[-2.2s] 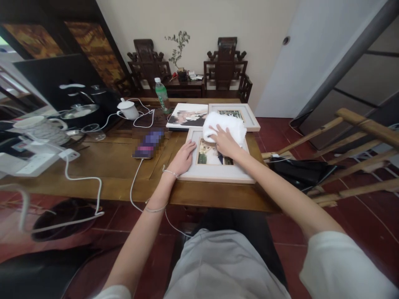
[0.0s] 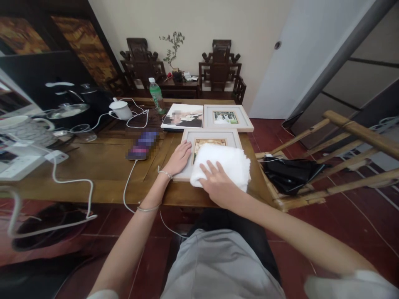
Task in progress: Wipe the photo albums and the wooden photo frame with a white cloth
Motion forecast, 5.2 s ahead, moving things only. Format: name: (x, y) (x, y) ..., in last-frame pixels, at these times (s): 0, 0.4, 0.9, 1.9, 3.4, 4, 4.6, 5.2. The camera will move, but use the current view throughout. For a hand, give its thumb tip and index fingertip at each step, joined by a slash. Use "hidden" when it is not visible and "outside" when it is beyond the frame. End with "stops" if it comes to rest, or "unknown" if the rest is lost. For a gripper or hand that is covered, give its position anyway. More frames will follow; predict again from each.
folded white cloth: (221, 166) (233, 167) (213, 166) (244, 149) (242, 128) (205, 129) (244, 130) (244, 143)
left hand: (191, 149)/(194, 145) (192, 150)/(194, 145) (190, 152)/(194, 146) (186, 154)/(194, 146) stops
right hand: (209, 184)/(202, 181) (224, 183)/(216, 182) (198, 183)/(196, 183) (243, 166)/(230, 165) (237, 137)/(229, 137) (200, 140)/(195, 140) (239, 141)/(230, 141) (246, 155)/(232, 154)

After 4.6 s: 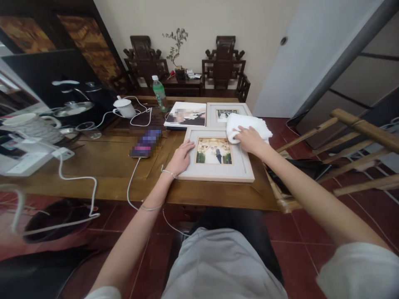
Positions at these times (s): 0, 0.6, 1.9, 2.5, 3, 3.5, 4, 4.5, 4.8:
folded white cloth: (247, 129) (248, 142) (203, 125) (210, 130) (210, 136) (219, 163) (218, 164) (236, 167) (213, 166)
left hand: (188, 155)/(198, 146) (188, 154)/(197, 146) (188, 153)/(198, 147) (188, 149)/(192, 139) (194, 145)/(193, 134) (193, 144)/(196, 141) (192, 147)/(197, 143) (191, 148)/(197, 144) (191, 150)/(197, 144)
right hand: (243, 140)/(233, 139) (250, 154)/(236, 153) (198, 137)/(191, 136) (200, 142)/(196, 142) (193, 148)/(189, 142) (202, 180)/(199, 180) (205, 179)/(200, 178) (222, 182)/(213, 178) (199, 180)/(195, 180)

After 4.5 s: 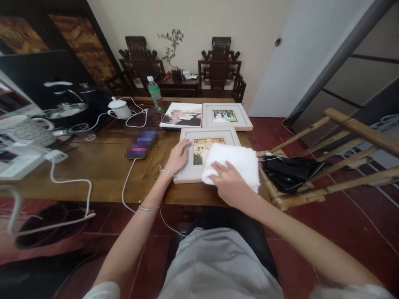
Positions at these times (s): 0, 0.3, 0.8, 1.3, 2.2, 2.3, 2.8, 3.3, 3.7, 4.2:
folded white cloth: (231, 166) (208, 166) (257, 163) (238, 140) (245, 132) (248, 140) (238, 141) (230, 140) (232, 149) (231, 145)
right hand: (217, 182)/(209, 178) (194, 180)/(191, 180) (259, 180)/(243, 178) (238, 155)/(223, 150) (241, 143)/(234, 145) (245, 153)/(235, 154) (240, 155)/(226, 152) (227, 152)/(216, 150) (230, 165)/(218, 161) (224, 158)/(218, 154)

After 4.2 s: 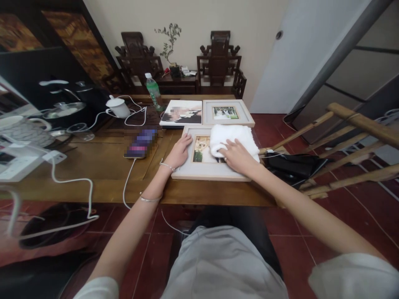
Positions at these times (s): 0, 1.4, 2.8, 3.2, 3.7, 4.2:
folded white cloth: (233, 143) (232, 146) (224, 136) (221, 166) (220, 126) (212, 158)
left hand: (187, 148)/(196, 140) (192, 146)/(195, 138) (192, 147)/(195, 139) (191, 146)/(195, 139) (190, 146)/(195, 139) (190, 140)/(194, 136)
right hand: (226, 156)/(219, 152) (230, 160)/(213, 152) (222, 149)/(208, 146) (219, 178)/(202, 179) (214, 139)/(203, 135) (208, 174)/(192, 173)

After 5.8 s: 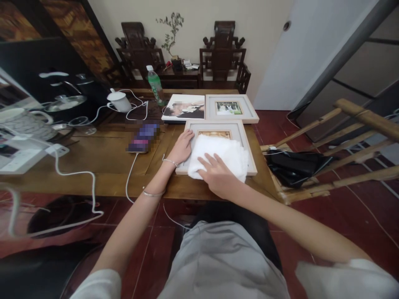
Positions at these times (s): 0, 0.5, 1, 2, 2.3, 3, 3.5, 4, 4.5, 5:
folded white cloth: (218, 158) (231, 157) (255, 156) (255, 154) (247, 128) (227, 120) (258, 143) (243, 129) (241, 142) (232, 139)
right hand: (209, 174)/(200, 173) (224, 174)/(212, 172) (253, 174)/(235, 174) (254, 171)/(238, 168) (243, 141)/(232, 137) (221, 130)/(215, 132) (250, 158)/(241, 159) (237, 141)/(228, 138) (231, 156)/(227, 157) (228, 154)/(216, 150)

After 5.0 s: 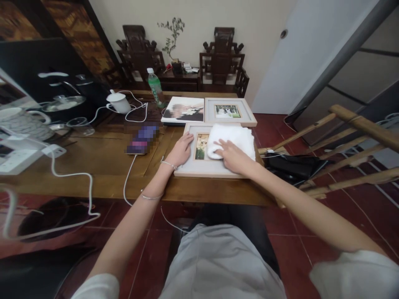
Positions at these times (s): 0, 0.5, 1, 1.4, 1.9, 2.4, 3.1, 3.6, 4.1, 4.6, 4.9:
folded white cloth: (231, 142) (230, 144) (227, 142) (226, 137) (218, 150) (214, 135) (211, 140) (208, 136) (206, 165) (221, 164) (208, 164)
left hand: (189, 146)/(197, 137) (190, 146)/(197, 137) (191, 146)/(197, 138) (190, 145)/(197, 137) (191, 142)/(197, 136) (193, 136)/(195, 132) (192, 135)/(192, 129) (186, 131)/(191, 122) (191, 133)/(195, 131) stops
right hand: (227, 156)/(214, 153) (227, 159)/(214, 157) (225, 156)/(211, 152) (225, 152)/(210, 151) (215, 164)/(200, 162) (204, 148)/(197, 148) (201, 153)/(194, 153) (193, 148)/(186, 146) (194, 182)/(188, 185) (209, 179)/(203, 183) (196, 178)/(192, 181)

